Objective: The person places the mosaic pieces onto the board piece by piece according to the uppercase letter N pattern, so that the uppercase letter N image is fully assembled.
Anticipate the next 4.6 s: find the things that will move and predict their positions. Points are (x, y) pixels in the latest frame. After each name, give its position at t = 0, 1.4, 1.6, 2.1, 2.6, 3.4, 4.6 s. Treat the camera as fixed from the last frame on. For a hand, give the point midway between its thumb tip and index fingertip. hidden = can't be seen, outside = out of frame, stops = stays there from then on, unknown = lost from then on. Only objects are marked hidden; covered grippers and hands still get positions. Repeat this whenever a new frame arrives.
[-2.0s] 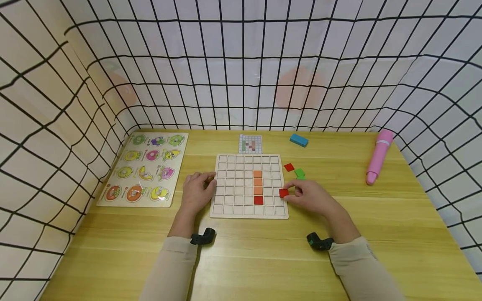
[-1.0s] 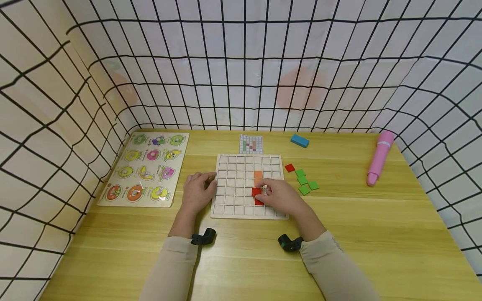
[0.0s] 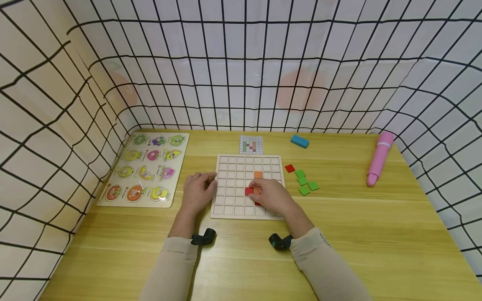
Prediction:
red square mosaic tile: (290, 168) (290, 168) (290, 168) (290, 168) (290, 168) (291, 170) (259, 183)
right hand: (252, 192) (291, 170) (292, 169) (292, 169) (292, 169) (293, 170) (261, 185)

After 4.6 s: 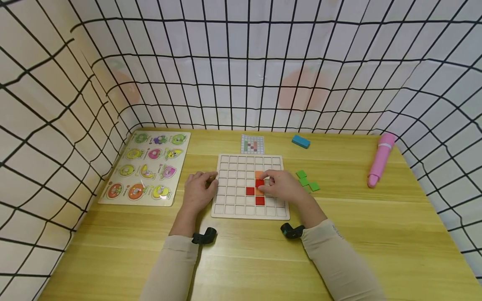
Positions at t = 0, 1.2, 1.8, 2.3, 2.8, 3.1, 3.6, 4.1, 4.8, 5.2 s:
red square mosaic tile: (260, 183) (241, 182) stops
right hand: (262, 185) (243, 182) (244, 182) (244, 179) (265, 180) (285, 183) (307, 192) stops

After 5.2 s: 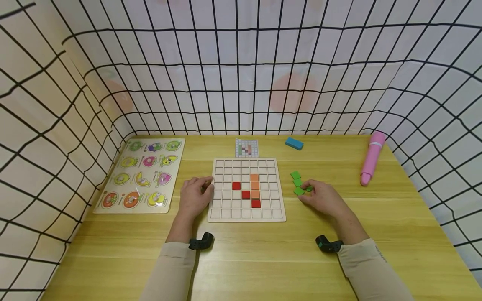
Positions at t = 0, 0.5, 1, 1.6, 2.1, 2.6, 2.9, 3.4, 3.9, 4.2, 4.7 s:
green square mosaic tile: (299, 191) (293, 188) (274, 180) (248, 181) (231, 180) (227, 178) stops
right hand: (303, 193) (297, 188) (278, 181) (252, 181) (235, 179) (231, 178) (231, 178) (231, 178) (233, 173) (240, 173) (264, 181)

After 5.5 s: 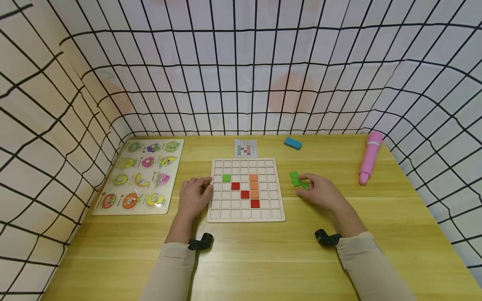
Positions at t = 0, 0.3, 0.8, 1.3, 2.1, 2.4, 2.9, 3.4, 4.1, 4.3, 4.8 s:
green square mosaic tile: (307, 186) (307, 186) (308, 187) (308, 187) (306, 187) (300, 183) (277, 182) (254, 184) (231, 185) (227, 186) (226, 186)
right hand: (300, 185) (307, 185) (311, 187) (310, 187) (310, 186) (305, 184) (280, 182) (257, 185) (235, 186) (231, 187) (230, 186)

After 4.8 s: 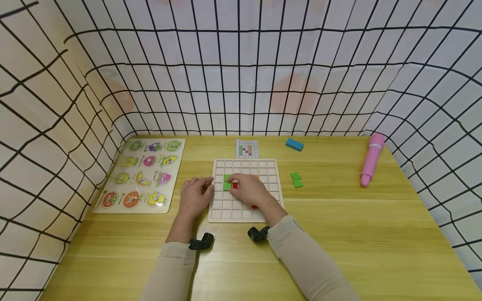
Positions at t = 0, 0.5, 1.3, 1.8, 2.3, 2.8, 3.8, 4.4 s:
right hand: (231, 186) (231, 186) (241, 183) (265, 182) (292, 179) (300, 182) stops

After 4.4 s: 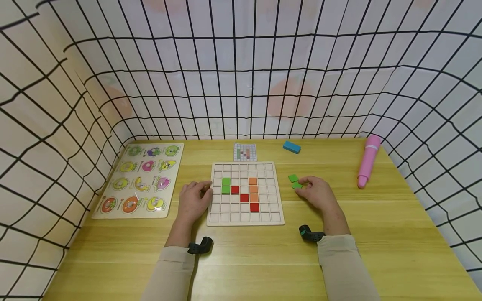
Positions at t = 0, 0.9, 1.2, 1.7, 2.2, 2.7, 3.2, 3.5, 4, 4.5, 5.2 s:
green square mosaic tile: (297, 185) (286, 183) (277, 183) (258, 189) (244, 196) (230, 198) (225, 197) stops
right hand: (300, 186) (288, 184) (279, 184) (261, 190) (246, 197) (232, 198) (228, 197) (228, 198) (232, 196) (251, 192) (289, 181)

